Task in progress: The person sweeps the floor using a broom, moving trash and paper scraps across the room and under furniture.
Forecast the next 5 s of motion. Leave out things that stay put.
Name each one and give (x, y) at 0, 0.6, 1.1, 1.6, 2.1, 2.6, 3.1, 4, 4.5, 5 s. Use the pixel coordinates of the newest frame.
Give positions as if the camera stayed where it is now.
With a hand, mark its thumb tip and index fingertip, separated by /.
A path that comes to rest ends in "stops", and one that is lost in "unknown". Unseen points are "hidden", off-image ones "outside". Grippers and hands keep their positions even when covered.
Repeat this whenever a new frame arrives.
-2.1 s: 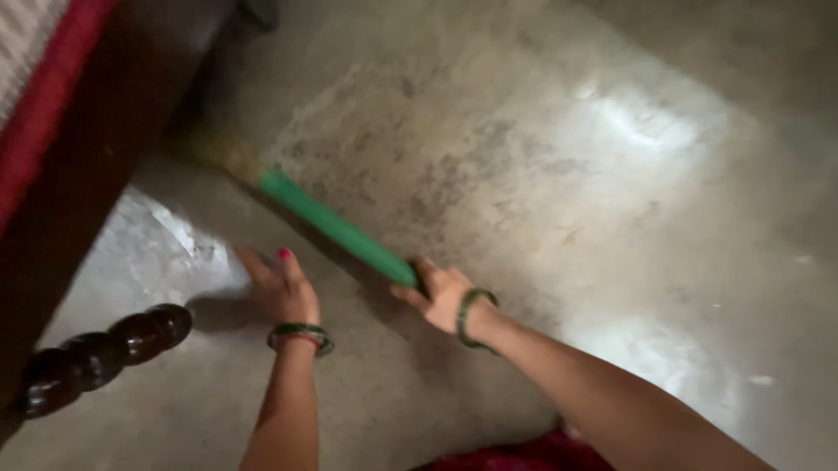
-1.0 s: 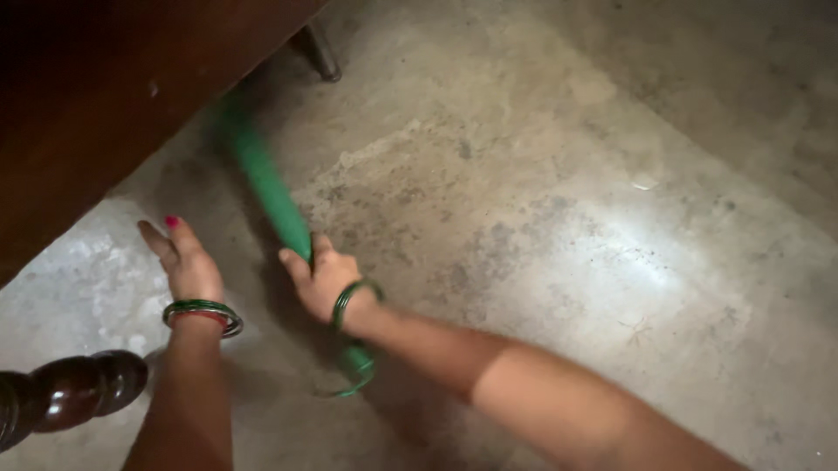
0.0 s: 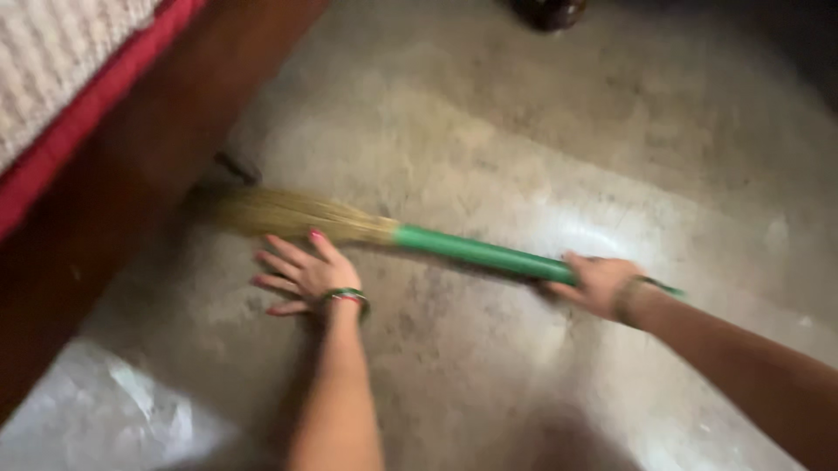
grass broom with green handle: (403, 235) (400, 182) (459, 48) (333, 57) outside outside outside (531, 32) (557, 94) (773, 229)
left hand: (315, 231)/(263, 237) (389, 183)/(343, 178) (392, 174)/(346, 159) (410, 150)/(361, 129) (401, 138)/(357, 115) (402, 134)/(365, 105) (401, 134)/(366, 105) (398, 130)/(362, 106) (454, 199)/(418, 174) (504, 226)/(459, 198)
right hand: (546, 290)/(565, 265) (526, 258)/(546, 244) (496, 163)/(515, 179) (440, 168)/(443, 158) (434, 94)/(426, 104) (404, 52)/(396, 71) (466, 7)/(457, 24) (458, 176)/(457, 189) (570, 197)/(568, 225) (804, 366)/(821, 387)

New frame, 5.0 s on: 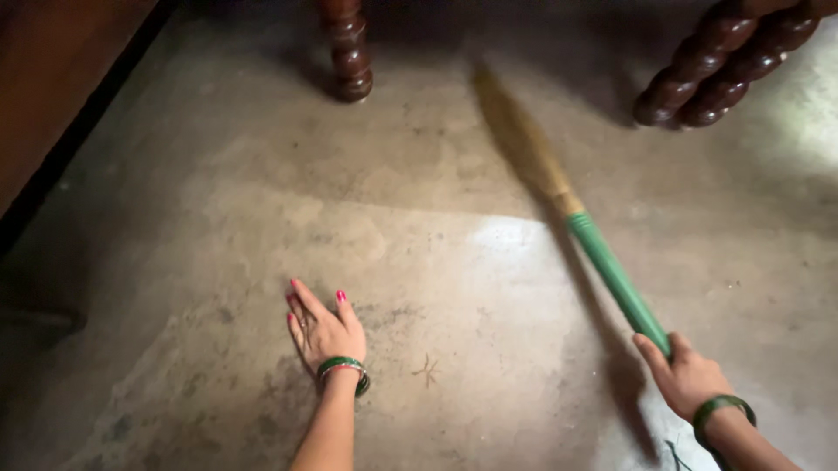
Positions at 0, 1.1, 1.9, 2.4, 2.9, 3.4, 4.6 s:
grass broom with green handle: (579, 222) (485, 100) (467, 46) (561, 36) (606, 67) (498, 152) (546, 321)
left hand: (344, 294)/(292, 282) (488, 242)/(445, 209) (477, 243)/(442, 213) (475, 240)/(445, 210) (477, 241)/(446, 210) (471, 240)/(441, 209) (458, 287)/(408, 275)
right hand: (633, 337)/(659, 349) (513, 190)/(517, 192) (495, 156)/(494, 164) (505, 157)/(505, 164) (541, 165)/(535, 174) (495, 288)/(507, 310) outside/(724, 453)

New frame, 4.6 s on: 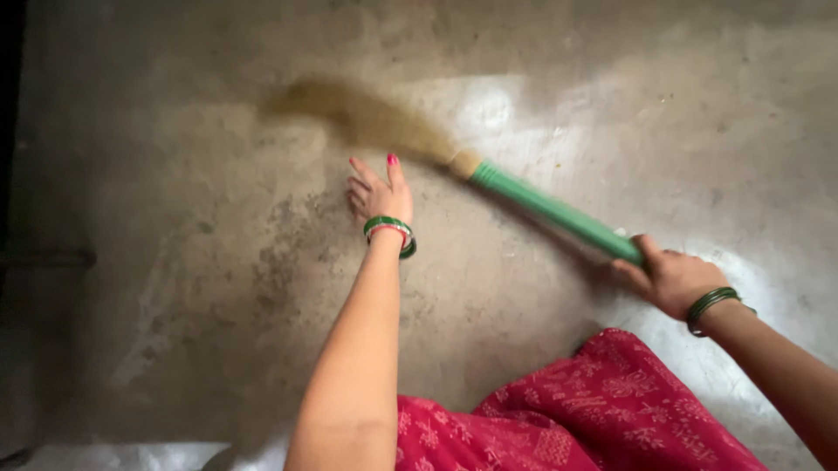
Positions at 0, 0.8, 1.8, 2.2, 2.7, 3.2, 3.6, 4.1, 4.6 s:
grass broom with green handle: (483, 174) (588, 175) (561, 228) (685, 216) (752, 139) (796, 137) (711, 193) (836, 203) (616, 239)
left hand: (392, 158)/(349, 158) (410, 154)/(362, 140) (503, 142)/(449, 117) (497, 154)/(455, 132) (513, 153)/(476, 129) (511, 157)/(477, 130) (526, 161)/(492, 134) (523, 156)/(488, 130) (508, 155)/(466, 122)
right hand: (620, 269)/(638, 250) (703, 297)/(724, 281) (706, 343)/(724, 320) (780, 370)/(801, 365) (752, 303)/(772, 311) (751, 284)/(751, 308) (742, 348)/(763, 357) (814, 378)/outside (726, 373)/(749, 364)

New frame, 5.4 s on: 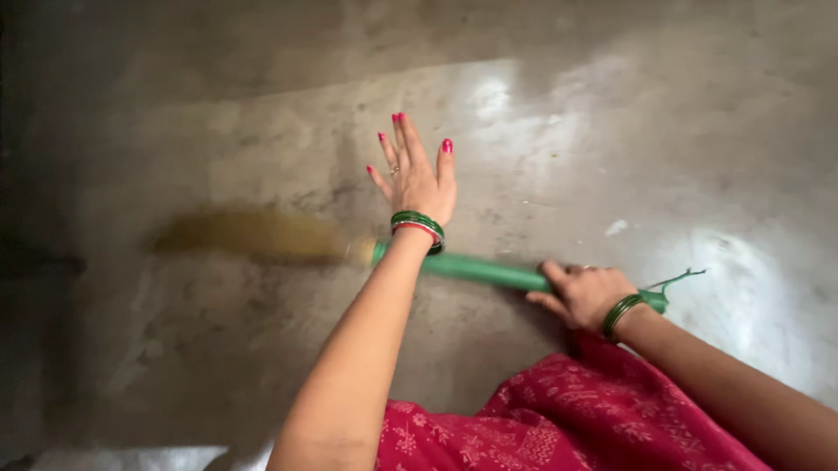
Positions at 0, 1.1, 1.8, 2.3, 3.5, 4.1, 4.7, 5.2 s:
grass broom with green handle: (381, 254) (203, 381) (574, 75) outside outside outside outside outside
left hand: (448, 149)/(398, 116) (236, 241)/(181, 230) (358, 188)/(312, 165) (478, 165)/(439, 133) outside outside outside outside
right hand: (540, 299)/(554, 279) (350, 353)/(367, 319) (633, 217)/(654, 228) (828, 273)/(830, 306) (812, 42)/(834, 54) outside outside outside

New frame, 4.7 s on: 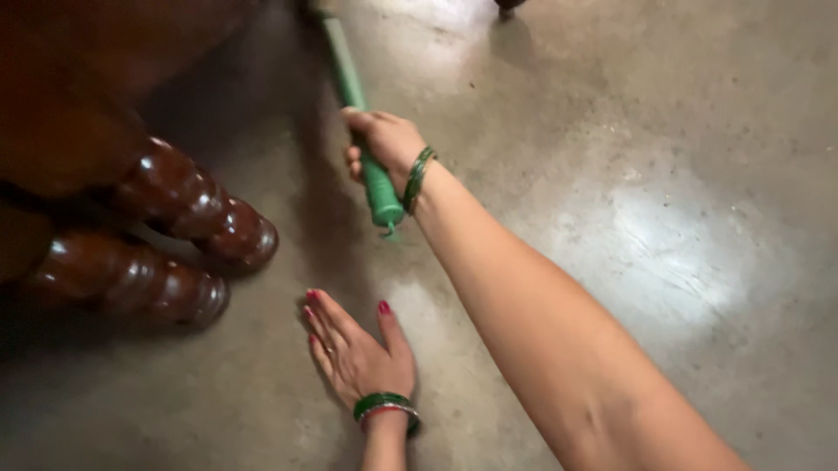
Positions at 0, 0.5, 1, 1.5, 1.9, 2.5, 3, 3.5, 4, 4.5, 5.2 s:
grass broom with green handle: (330, 26) (381, 161) (565, 227) (554, 231) (549, 233) (642, 329) outside outside outside hidden outside
left hand: (385, 307)/(314, 293) (393, 316)/(308, 299) (533, 390)/(441, 362) (552, 391)/(466, 352) (524, 398)/(458, 356) outside outside unknown
right hand: (351, 118)/(353, 130) (475, 322)/(475, 276) (663, 444)/(676, 382) (665, 449)/(683, 393) (660, 448)/(680, 394) outside outside unknown

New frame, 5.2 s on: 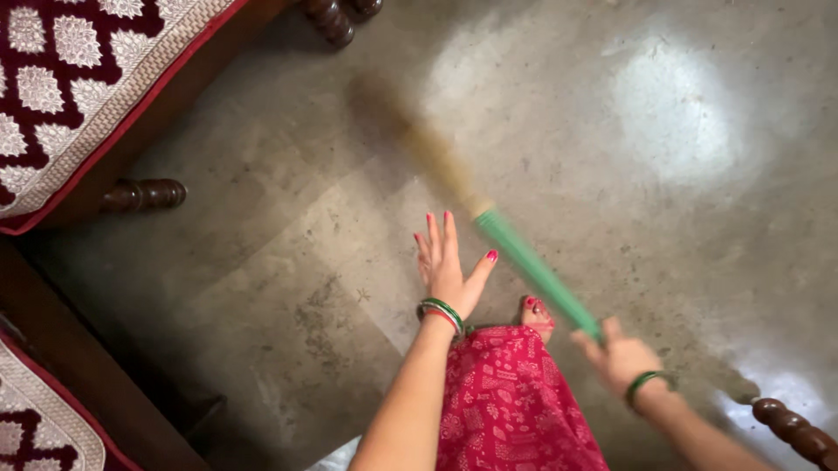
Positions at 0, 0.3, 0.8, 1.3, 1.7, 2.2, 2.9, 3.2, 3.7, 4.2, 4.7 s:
grass broom with green handle: (487, 220) (357, 284) (580, 110) (522, 189) (667, 112) (599, 212) (805, 28) (730, 182) (622, 227) (768, 169) (689, 299)
left hand: (492, 258)/(445, 213) (428, 260)/(390, 209) (438, 223)/(391, 157) (547, 192)/(516, 124) (645, 174)/(641, 99) (675, 137)/(674, 59) (625, 123)/(642, 50) (608, 130)/(625, 70) (578, 155)/(587, 104) (614, 157)/(627, 103) (627, 162)/(637, 107)
right hand: (578, 332)/(605, 333) (438, 342)/(448, 313) (577, 228)/(593, 231) (590, 292)/(600, 279) (698, 232)/(711, 230) (636, 339)/(652, 331) (706, 159)/(711, 173) (594, 243)/(568, 243) (533, 243)/(506, 242) (632, 224)/(604, 225) (612, 302)/(582, 298)

